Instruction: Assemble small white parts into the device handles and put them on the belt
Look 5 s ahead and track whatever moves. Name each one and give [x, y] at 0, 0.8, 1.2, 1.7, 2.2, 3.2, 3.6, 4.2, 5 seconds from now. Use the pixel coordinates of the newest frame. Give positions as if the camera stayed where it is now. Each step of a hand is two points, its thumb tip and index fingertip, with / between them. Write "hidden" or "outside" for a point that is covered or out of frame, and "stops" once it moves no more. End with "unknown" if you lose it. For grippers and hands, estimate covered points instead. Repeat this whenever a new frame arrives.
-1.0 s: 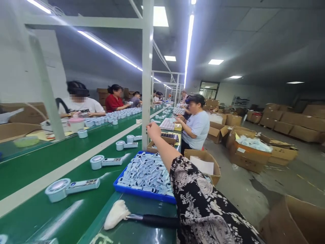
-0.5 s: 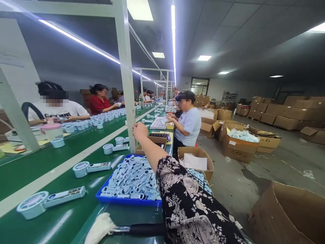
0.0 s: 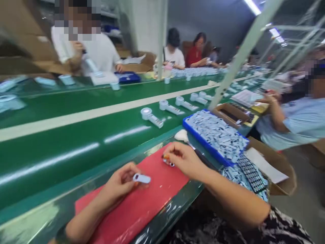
small white cover with black button: [142, 179] [141, 192] [141, 192] [142, 189] [145, 182] [142, 178] [131, 193] [124, 208] hidden
white magnifier device with handle: hidden hidden hidden hidden hidden [19, 217] [101, 216] [118, 219] [124, 149]
left hand: [137, 188]/[138, 182] [139, 192]/[145, 181] [141, 191]/[143, 182] [141, 188]/[144, 171] [143, 187]/[146, 173] [33, 216]/[40, 204] [124, 206]/[123, 194] [122, 215]/[124, 209] [113, 147]/[119, 147]
right hand: [166, 151]/[165, 153] [145, 181]/[143, 186] [145, 181]/[144, 188] [146, 182]/[140, 182] [148, 187]/[145, 183] [145, 180]/[143, 178] [136, 195]/[135, 192] [132, 205]/[130, 191] [166, 168]/[165, 164]

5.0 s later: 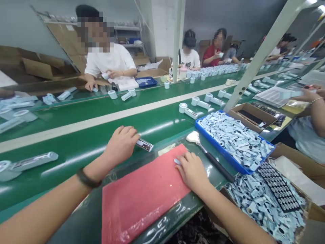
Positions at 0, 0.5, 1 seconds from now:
small white cover with black button: [178, 162] [169, 171] [170, 171]
white magnifier device with handle: [142, 144] [144, 122] [144, 122]
white magnifier device with handle: [25, 165] [61, 163] [88, 161]
right hand: [178, 165]/[177, 161] [171, 171]/[168, 171] [174, 171]/[171, 170]

